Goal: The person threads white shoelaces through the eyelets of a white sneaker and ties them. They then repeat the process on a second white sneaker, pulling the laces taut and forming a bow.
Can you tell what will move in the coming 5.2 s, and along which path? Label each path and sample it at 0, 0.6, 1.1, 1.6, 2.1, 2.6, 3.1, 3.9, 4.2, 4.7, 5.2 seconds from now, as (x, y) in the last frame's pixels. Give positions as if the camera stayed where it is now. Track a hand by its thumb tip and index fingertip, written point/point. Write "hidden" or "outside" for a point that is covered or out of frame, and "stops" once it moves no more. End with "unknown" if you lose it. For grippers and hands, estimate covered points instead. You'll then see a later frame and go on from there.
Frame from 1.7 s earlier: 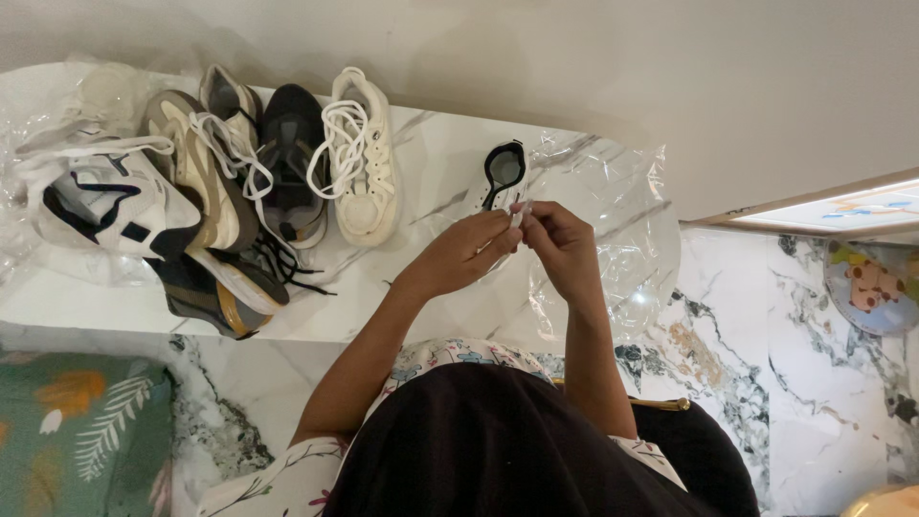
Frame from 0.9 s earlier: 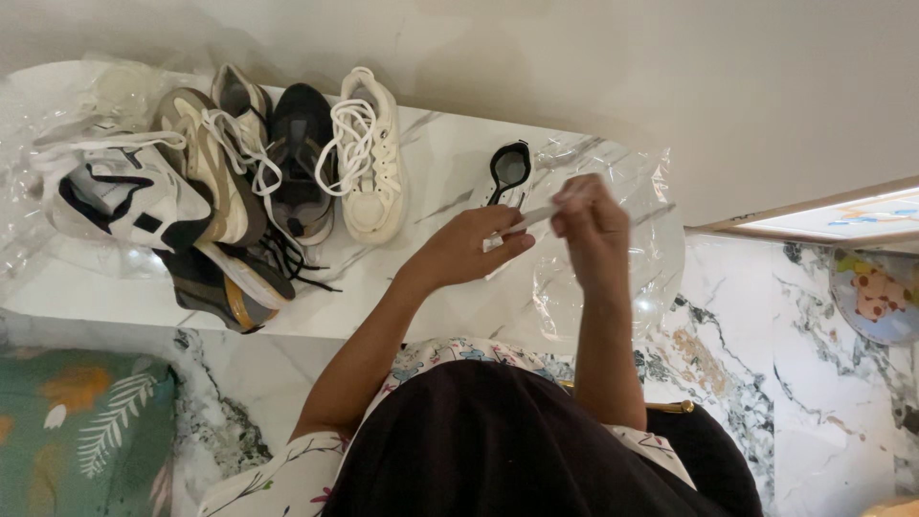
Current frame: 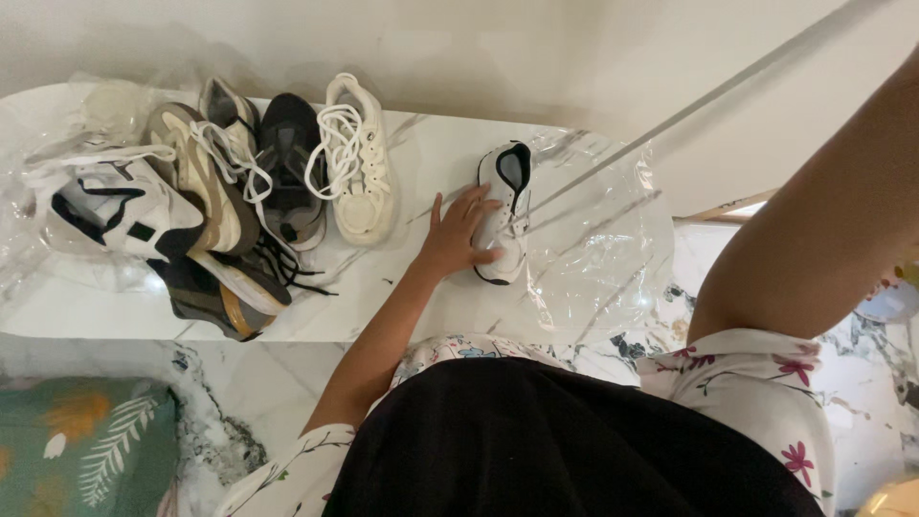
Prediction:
small white sneaker with black collar: (504, 213) (511, 212) (500, 256) (516, 215) (496, 228) (496, 228) (498, 220) (497, 229) stops
white shoelace: (682, 115) hidden hidden (554, 74) (494, 202) (466, 225) (506, 219) (509, 231) (504, 231) (508, 239) (491, 231)
left hand: (501, 258)/(497, 206) (506, 246)/(501, 186) (510, 287)/(502, 233) (531, 216)/(531, 202) (501, 175)/(509, 173) (374, 222)/(349, 237) (490, 249)/(488, 243) (489, 256)/(481, 254) (487, 260)/(486, 256) (488, 260)/(486, 261) (465, 255)/(458, 245)

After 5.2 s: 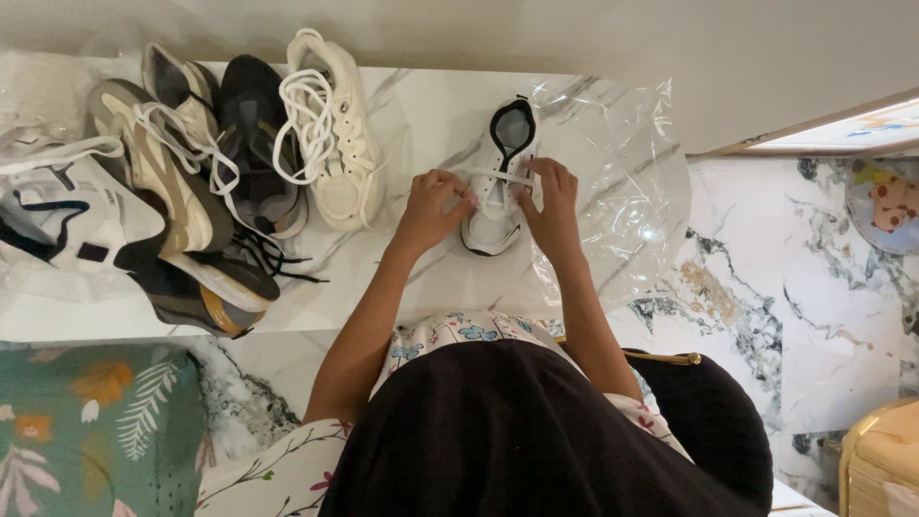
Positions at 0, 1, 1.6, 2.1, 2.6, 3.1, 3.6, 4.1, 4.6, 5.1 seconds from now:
small white sneaker with black collar: (501, 177) (518, 159) (513, 162) (503, 173) (503, 173) (503, 173) (503, 173) (503, 173) (503, 173) (493, 170)
white shoelace: (498, 175) (529, 199) (543, 207) (620, 212) (586, 221) (526, 217) (537, 231) (492, 225) (496, 196) (470, 189)
left hand: (472, 203)/(464, 192) (517, 206)/(523, 189) (510, 207)/(507, 204) (618, 228)/(622, 195) (591, 223)/(584, 216) (464, 215)/(460, 218) (479, 201)/(471, 186) (489, 218)/(489, 212) (494, 191)/(492, 184) (476, 195)/(461, 181)
right hand: (523, 188)/(533, 173) (535, 213)/(535, 201) (611, 205)/(602, 194) (661, 215)/(646, 201) (615, 210)/(597, 198) (686, 224)/(674, 210) (601, 214)/(603, 210) (493, 237)/(500, 214) (505, 198)/(506, 196) (488, 180)/(490, 177)

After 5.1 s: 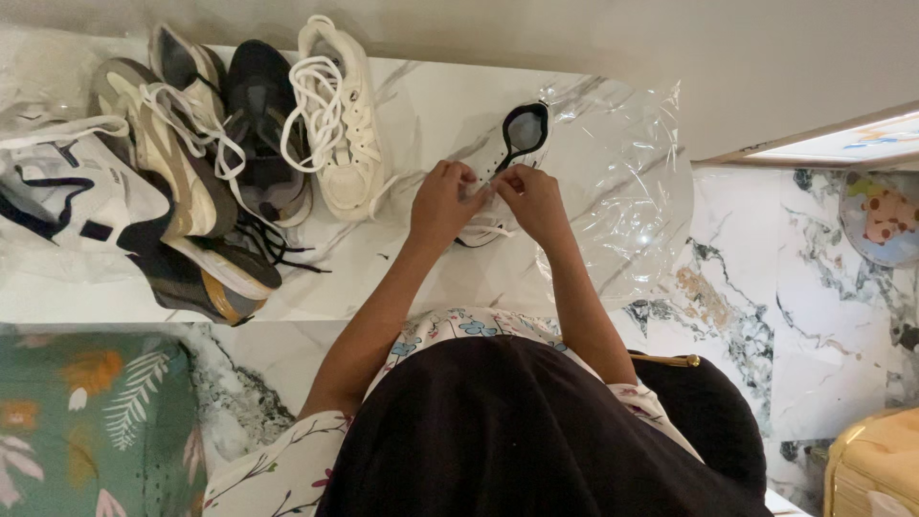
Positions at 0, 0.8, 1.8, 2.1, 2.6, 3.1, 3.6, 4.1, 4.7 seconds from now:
white shoelace: (478, 190) (424, 172) (480, 186) (483, 184) (480, 181) (457, 184) (471, 193) (468, 175) (445, 169)
left hand: (484, 195)/(469, 181) (485, 192)/(471, 183) (482, 191)/(475, 184) (478, 184)/(473, 181) (475, 178)/(471, 178) (399, 143)/(396, 143) (472, 186)/(467, 180) (476, 181)/(462, 172) (460, 173)/(455, 174)
right hand: (497, 181)/(499, 178) (484, 164)/(487, 166) (507, 177)/(509, 176) (497, 186)/(502, 180) (489, 184)/(491, 180) (487, 190)/(490, 186) stops

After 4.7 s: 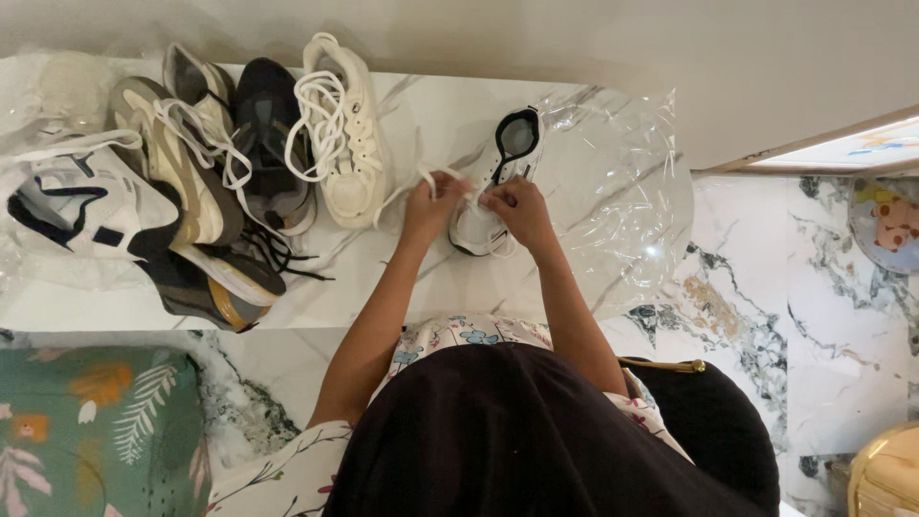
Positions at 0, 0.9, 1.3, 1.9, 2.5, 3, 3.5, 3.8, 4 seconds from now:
white shoelace: (448, 177) (462, 176) (454, 165) (465, 177) (460, 162) (456, 167) (454, 162) (459, 169) (458, 169)
left hand: (463, 181)/(458, 181) (471, 184)/(464, 180) (459, 166)/(452, 166) (478, 191)/(463, 193) (476, 178)/(459, 177) (439, 151)/(428, 163) (468, 170)/(453, 178) (446, 152)/(432, 165) (443, 153)/(432, 164)

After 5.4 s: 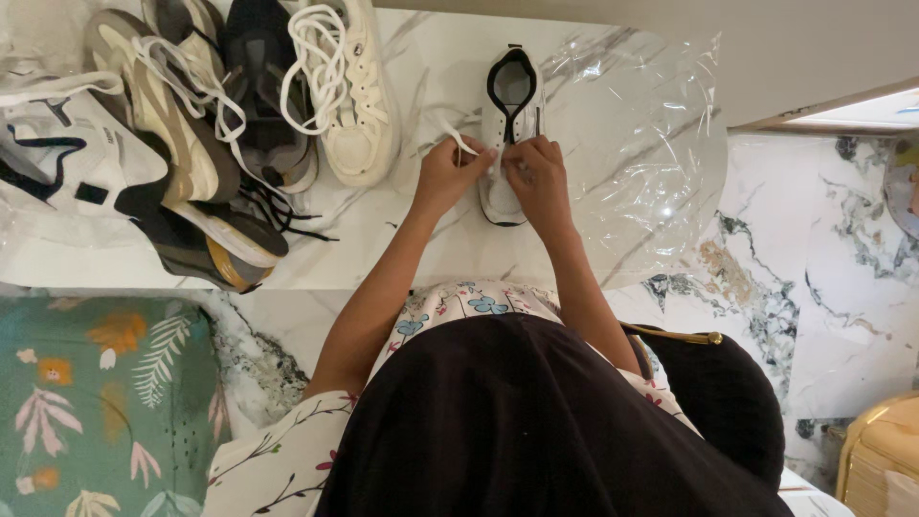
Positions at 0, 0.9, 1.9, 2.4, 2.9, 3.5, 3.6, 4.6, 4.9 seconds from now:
white shoelace: (464, 144) (467, 139) (473, 135) (467, 133) (481, 137) (497, 136) (497, 136) (359, 143) (413, 58)
left hand: (491, 154)/(482, 151) (490, 154)/(480, 148) (491, 148)/(482, 137) (484, 143)/(478, 139) (499, 154)/(488, 149) (509, 159)/(494, 148) (508, 156)/(495, 148) (235, 88)/(248, 73) (333, 45)/(341, 11)
right hand: (509, 167)/(508, 159) (506, 152)/(505, 151) (506, 158)/(508, 152) (514, 154)/(519, 148) (515, 140)/(545, 136) (533, 144)/(558, 135) (536, 144)/(560, 136) (480, 165)/(491, 152) (477, 165)/(482, 158)

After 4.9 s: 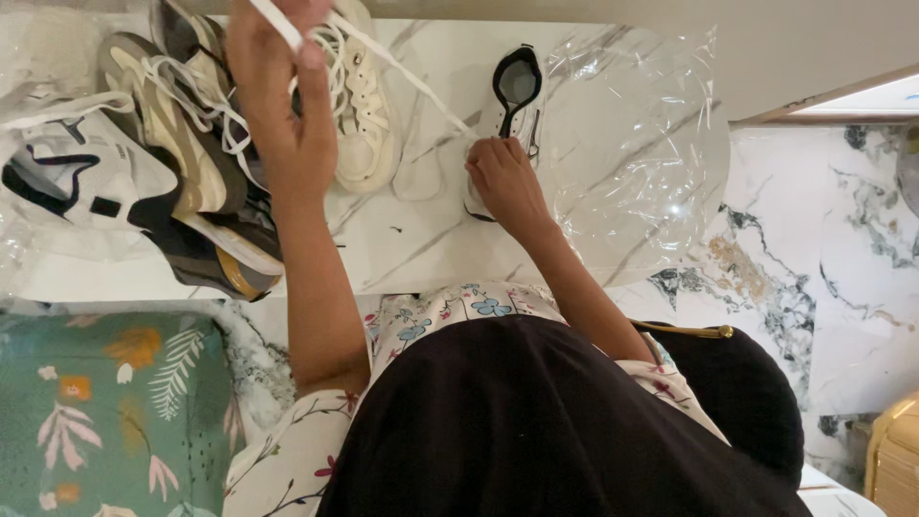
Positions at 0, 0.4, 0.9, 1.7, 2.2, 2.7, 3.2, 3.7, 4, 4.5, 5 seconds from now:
white shoelace: (395, 68) (454, 128) (682, 146) (719, 223) (574, 191) (526, 170) (518, 176) (544, 158) (531, 154) (483, 185) (525, 167)
left hand: (316, 60)/(322, 26) (420, 132)/(400, 119) (522, 193)/(523, 168) (517, 192)/(514, 165) (506, 164)/(511, 161) (498, 167)/(513, 162) (495, 166)/(515, 162) (542, 177)/(546, 149) (529, 154)/(532, 139) (489, 150)/(485, 150) (519, 158)/(513, 161)
right hand: (472, 169)/(475, 162) (540, 143)/(567, 99) (822, 137)/(832, 111) outside/(916, 248) (633, 156)/(622, 153) (544, 166)/(539, 175) (530, 175)/(526, 182) (563, 157)/(550, 159) (548, 141)/(532, 149) (515, 156)/(529, 157) (540, 153)/(536, 153)

